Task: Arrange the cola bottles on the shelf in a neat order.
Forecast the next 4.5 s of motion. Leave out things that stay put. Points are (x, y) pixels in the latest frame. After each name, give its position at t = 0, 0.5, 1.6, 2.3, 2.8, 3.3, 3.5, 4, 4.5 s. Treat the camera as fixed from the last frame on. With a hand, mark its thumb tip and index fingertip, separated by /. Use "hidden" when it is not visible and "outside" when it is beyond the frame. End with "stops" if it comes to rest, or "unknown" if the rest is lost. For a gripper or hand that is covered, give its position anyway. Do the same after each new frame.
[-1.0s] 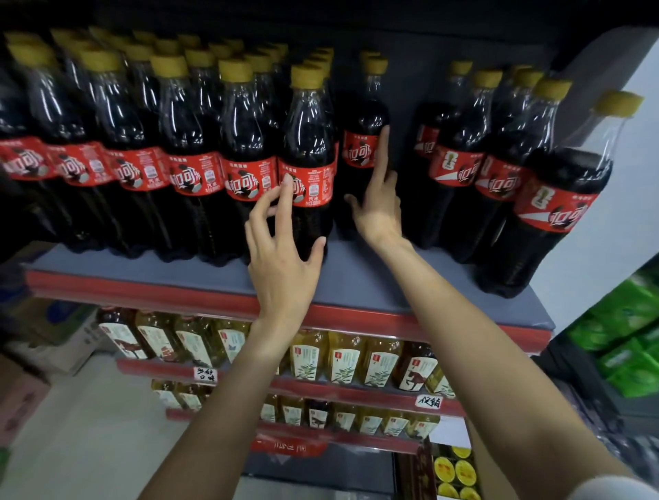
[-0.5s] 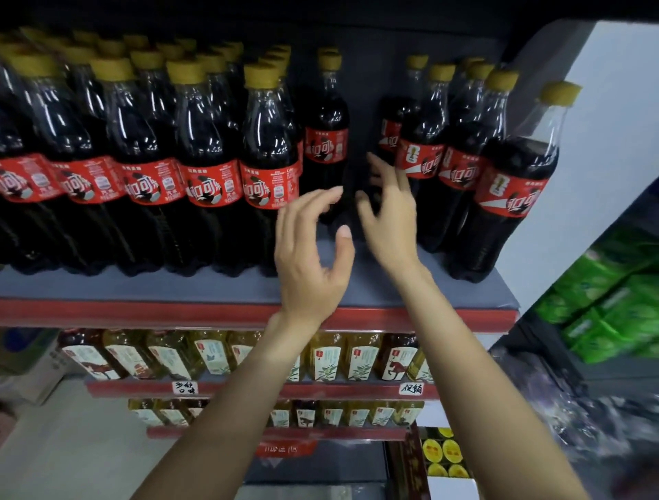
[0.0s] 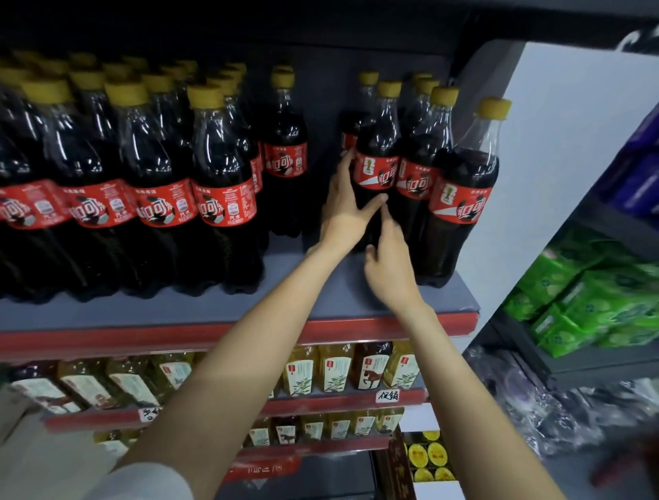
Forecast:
cola bottle with yellow cap: (375, 173) (320, 186) (298, 177) stops
cola bottle with yellow cap: (459, 203) (459, 203) (459, 203) (343, 210) (284, 203) stops
cola bottle with yellow cap: (351, 142) (351, 142) (351, 142) (351, 142) (351, 142) (351, 142) (351, 142) (342, 147) (322, 147)
left hand: (387, 196)/(348, 152) (324, 211)/(287, 165) (405, 245)/(403, 213) (341, 278)/(311, 209) (280, 273)/(251, 220) (292, 267)/(257, 214) (295, 270)/(257, 211) (293, 267)/(256, 212) (291, 258)/(259, 219)
right hand: (372, 245)/(384, 198) (319, 236)/(349, 171) (455, 253)/(471, 218) (337, 260)/(368, 188) (278, 255)/(314, 185) (338, 218)/(348, 186) (335, 205)/(368, 157) (346, 188)/(362, 134) (324, 196)/(335, 138)

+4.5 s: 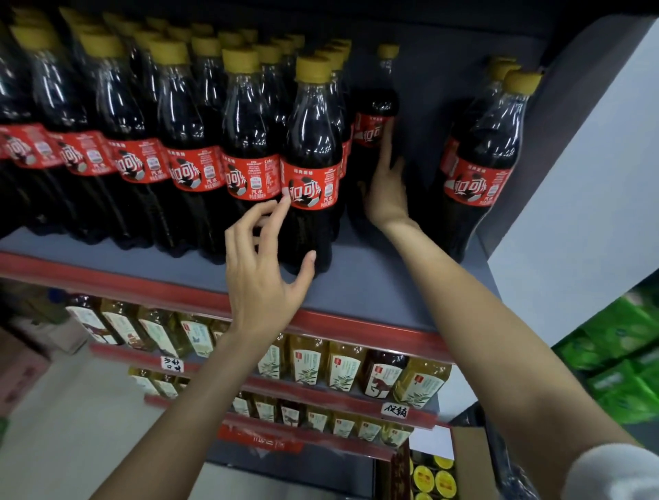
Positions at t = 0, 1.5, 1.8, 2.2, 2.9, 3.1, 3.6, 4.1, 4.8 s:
cola bottle with yellow cap: (477, 185) (378, 147) (393, 148) (393, 148) (393, 148) (393, 148) (393, 148) (393, 148) hidden
cola bottle with yellow cap: (451, 157) (451, 157) (451, 157) (461, 163) (401, 184) (389, 176) (384, 169) (396, 169) (396, 169)
cola bottle with yellow cap: hidden hidden hidden hidden (488, 147) (488, 147) (488, 147) (474, 145) (435, 207)
left hand: (309, 244)/(281, 197) (364, 183)/(358, 174) (390, 201)/(367, 175) (462, 199)/(435, 156) (392, 214)/(375, 168) (350, 220)/(349, 181) (323, 222)/(295, 169) (329, 223)/(294, 175) (433, 222)/(396, 179)
right hand: (365, 186)/(387, 125) (377, 197)/(410, 121) (403, 192)/(403, 154) (475, 206)/(489, 153) (396, 225)/(427, 150) (382, 217)/(419, 137) (376, 206)/(410, 136) (445, 185)/(496, 134) (403, 247)/(485, 157)

